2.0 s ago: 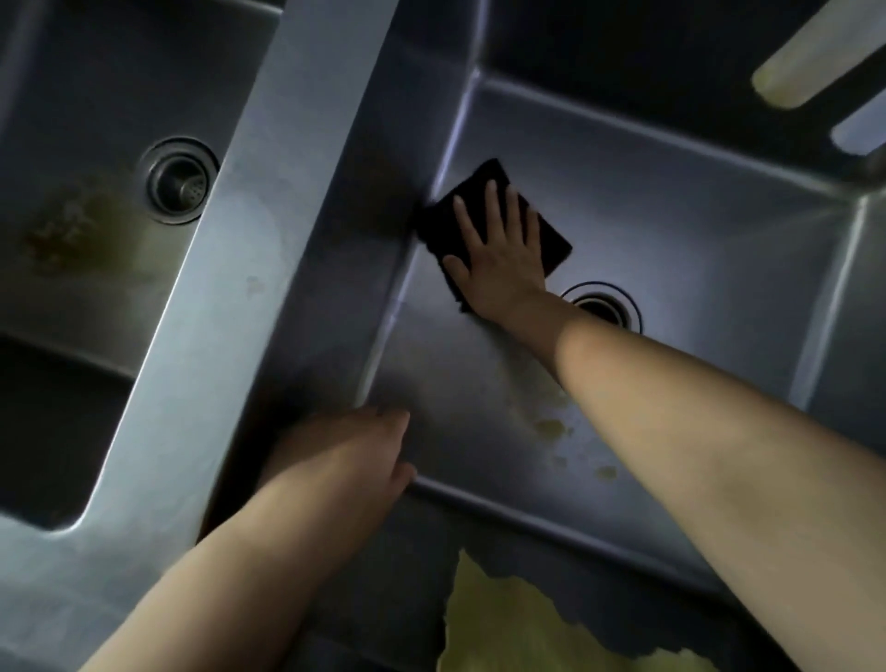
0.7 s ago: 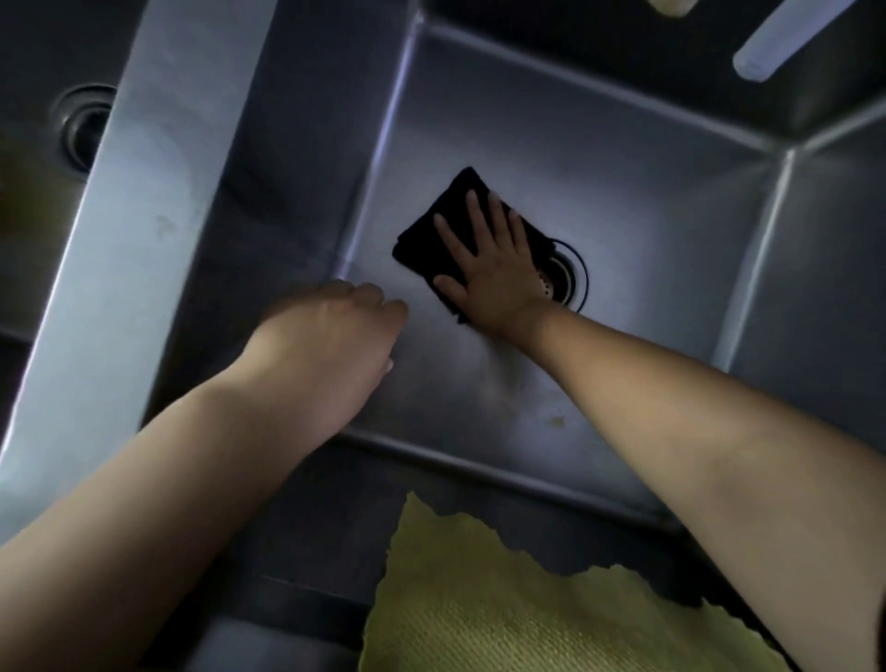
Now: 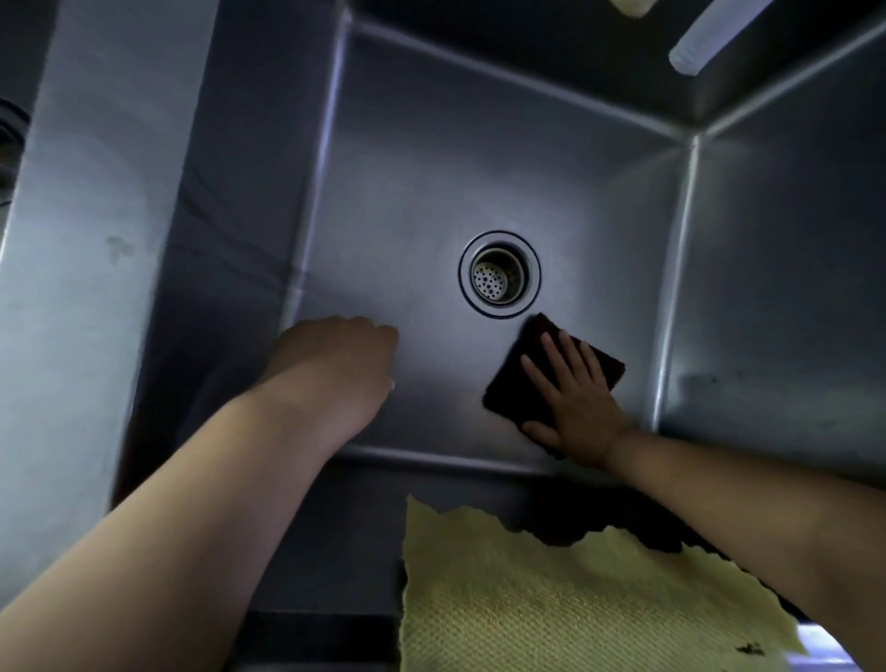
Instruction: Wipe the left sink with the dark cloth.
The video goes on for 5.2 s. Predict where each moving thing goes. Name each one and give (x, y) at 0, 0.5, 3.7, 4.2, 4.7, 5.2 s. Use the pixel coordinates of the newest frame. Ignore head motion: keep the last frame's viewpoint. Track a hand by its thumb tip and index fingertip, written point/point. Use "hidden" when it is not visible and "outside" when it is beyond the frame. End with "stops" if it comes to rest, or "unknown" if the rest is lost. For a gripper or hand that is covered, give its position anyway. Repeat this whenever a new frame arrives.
dark brown cloth: (550, 377) (417, 247) (601, 286) (467, 279) (557, 248) (542, 276)
left hand: (394, 360)/(386, 336) (394, 348)/(390, 315) (423, 350)/(418, 326) (431, 362)/(427, 316) (458, 324)/(492, 261) (459, 340)/(487, 262)
right hand: (523, 417)/(525, 352) (391, 286)/(393, 223) (565, 266)/(617, 265) (482, 311)/(466, 271) (557, 279)/(560, 243) (493, 286)/(487, 277)

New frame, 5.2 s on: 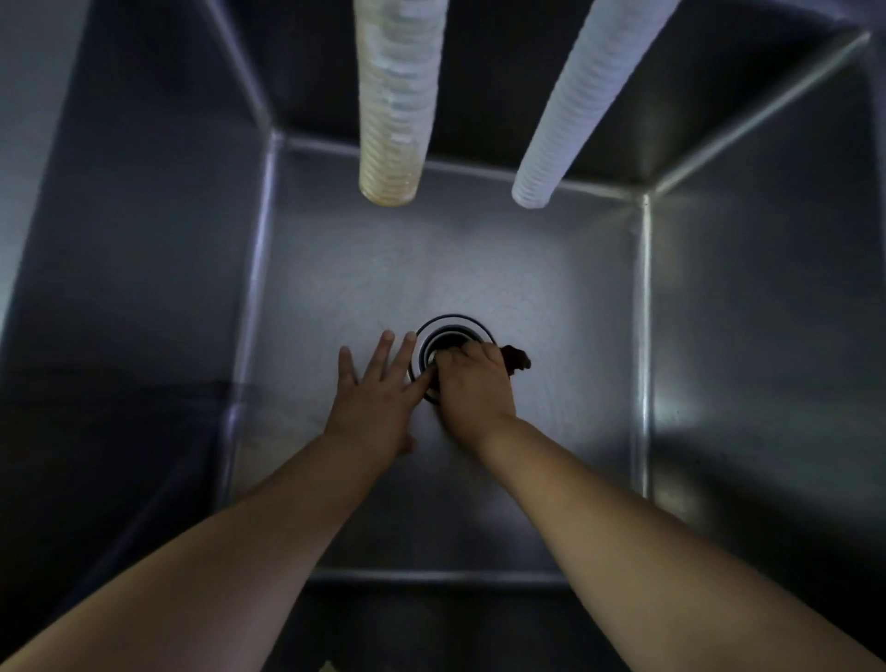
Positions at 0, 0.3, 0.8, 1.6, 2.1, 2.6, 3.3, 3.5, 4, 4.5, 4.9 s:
dark brown cloth: (496, 359) (491, 358) (488, 365) (489, 358) (496, 361) (497, 351) (523, 375) (452, 444) (419, 258) (536, 402) (366, 466)
left hand: (412, 437)/(434, 352) (412, 435)/(434, 354) (412, 436)/(434, 358) (416, 436)/(434, 356) (414, 437)/(437, 357) (412, 436)/(436, 357) (404, 435)/(408, 336) (330, 432)/(310, 331) (303, 417)/(278, 334) (325, 394)/(319, 328) (316, 396)/(311, 340)
right hand: (444, 375)/(439, 365) (456, 383)/(439, 354) (457, 385)/(450, 365) (440, 385)/(438, 354) (461, 386)/(439, 362) (451, 377)/(437, 354) (507, 407)/(504, 355) (443, 504)/(427, 444) (397, 284)/(404, 227) (511, 436)/(523, 376) (353, 521)/(335, 457)

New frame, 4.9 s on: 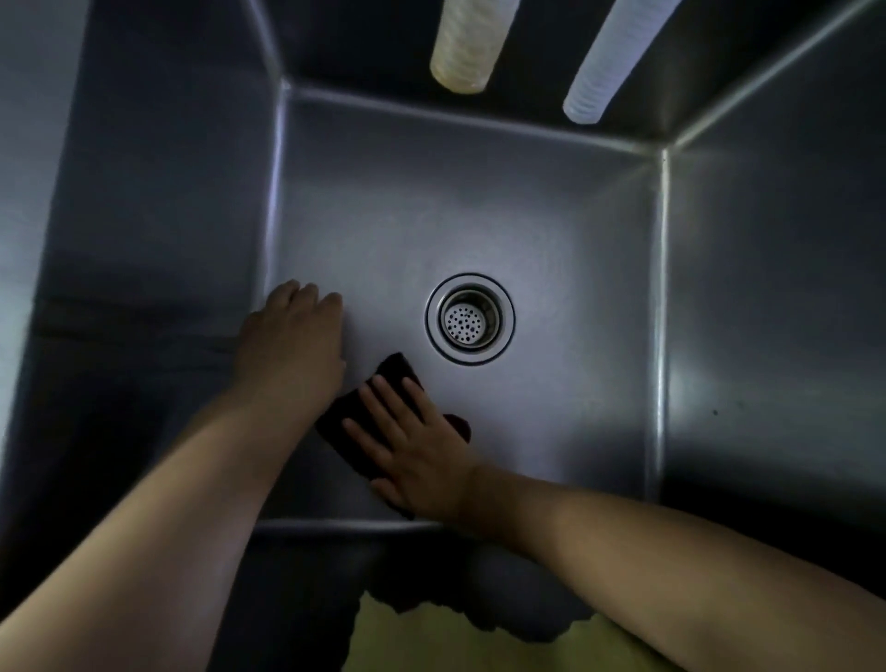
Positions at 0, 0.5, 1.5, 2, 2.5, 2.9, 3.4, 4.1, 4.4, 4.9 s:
dark brown cloth: (388, 423) (552, 353) (378, 183) (589, 177) (592, 357) (471, 445) (532, 443) (615, 325) (605, 424) (407, 405)
left hand: (341, 349)/(333, 294) (351, 351)/(347, 296) (339, 352)/(332, 283) (351, 351)/(347, 297) (368, 347)/(376, 280) (370, 343)/(383, 301) (368, 352)/(388, 300) (348, 334)/(359, 279) (120, 463)/(166, 381) outside/(7, 477)
right hand: (376, 475)/(357, 414) (544, 389)/(534, 332) (360, 215)/(348, 161) (558, 197)/(588, 149) (550, 382)/(576, 327) (463, 504)/(431, 449) (535, 483)/(503, 434) (576, 347)/(601, 291) (539, 442)/(598, 391) (355, 451)/(370, 373)

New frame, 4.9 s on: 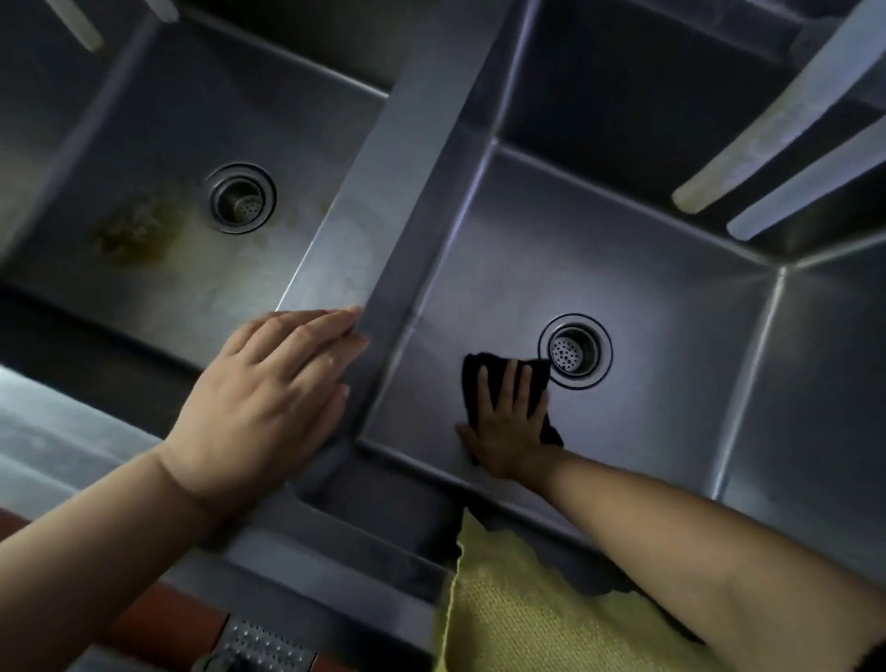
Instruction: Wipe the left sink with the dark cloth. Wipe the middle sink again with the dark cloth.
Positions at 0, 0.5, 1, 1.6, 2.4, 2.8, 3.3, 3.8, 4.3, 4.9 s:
dark brown cloth: (507, 399) (492, 271) (425, 426) (570, 407) (32, 199) outside (195, 153) (268, 289) (319, 254) (273, 348)
left hand: (342, 377)/(358, 334) (336, 373)/(349, 344) (331, 372)/(347, 348) (331, 374)/(350, 351) outside/(20, 189) outside (167, 171)/(160, 149) (147, 244)/(184, 248) (133, 212)/(154, 211) (138, 213)/(148, 216)
right hand: (457, 420)/(486, 366) (450, 286)/(466, 244) (443, 483)/(405, 455) (613, 439)/(564, 384) (54, 251)/(80, 162) outside/(2, 41) (244, 176)/(243, 167) (251, 322)/(277, 296) (287, 253)/(336, 230) (241, 324)/(301, 343)

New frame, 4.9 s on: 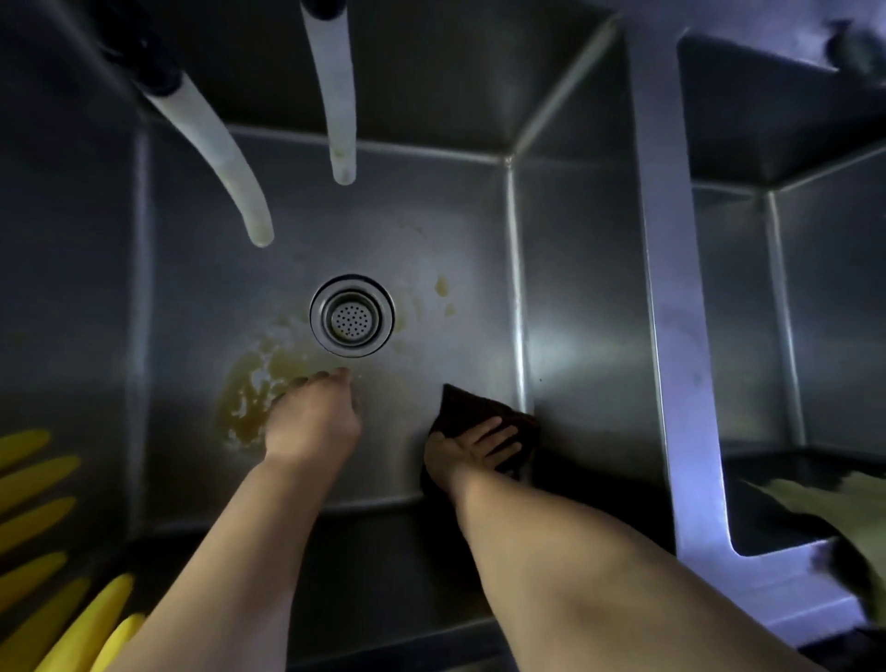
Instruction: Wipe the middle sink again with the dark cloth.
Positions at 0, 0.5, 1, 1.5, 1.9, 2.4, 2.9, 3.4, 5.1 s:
dark brown cloth: (478, 438) (487, 307) (479, 187) (416, 336) (421, 304) (418, 178) (297, 269) (425, 179) (221, 237)
left hand: (351, 387)/(344, 382) (356, 370)/(356, 351) (336, 359)/(330, 338) (326, 368)/(319, 351) (323, 363)/(318, 353) (325, 361)/(321, 342) (317, 363)/(314, 344) (316, 354)/(315, 335) (320, 368)/(316, 354)
right hand: (431, 431)/(495, 420) (443, 306)/(489, 279) (446, 197)/(468, 159) (393, 381)/(386, 334) (398, 342)/(389, 297) (394, 207)/(387, 161) (282, 307)/(251, 270) (404, 204)/(401, 160) (238, 273)/(189, 255)

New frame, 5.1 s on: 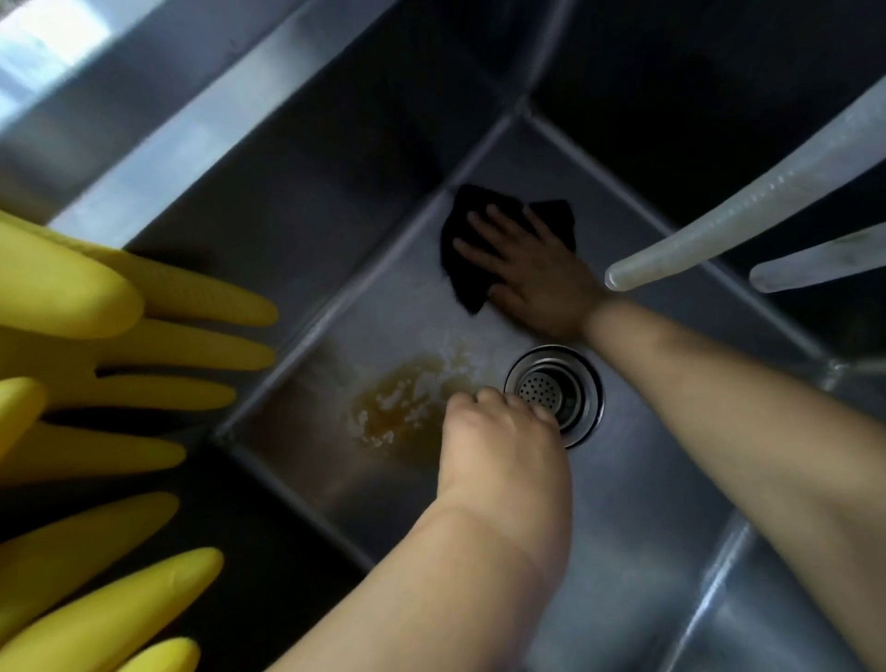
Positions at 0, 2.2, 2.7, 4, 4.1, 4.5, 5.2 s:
dark brown cloth: (504, 245) (414, 301) (340, 468) (481, 555) (528, 588) (660, 507) (517, 312)
left hand: (522, 449)/(517, 425) (222, 325)/(255, 315) (216, 312)/(224, 330) (341, 459)/(331, 414) (405, 478)/(392, 437) (516, 407)/(518, 355) (472, 343)/(481, 295)
right hand: (489, 285)/(463, 241) (371, 331)/(370, 274) (328, 525)/(289, 483) (456, 623)/(431, 562) (502, 657)/(480, 585) (598, 521)/(626, 463) (466, 343)/(481, 289)

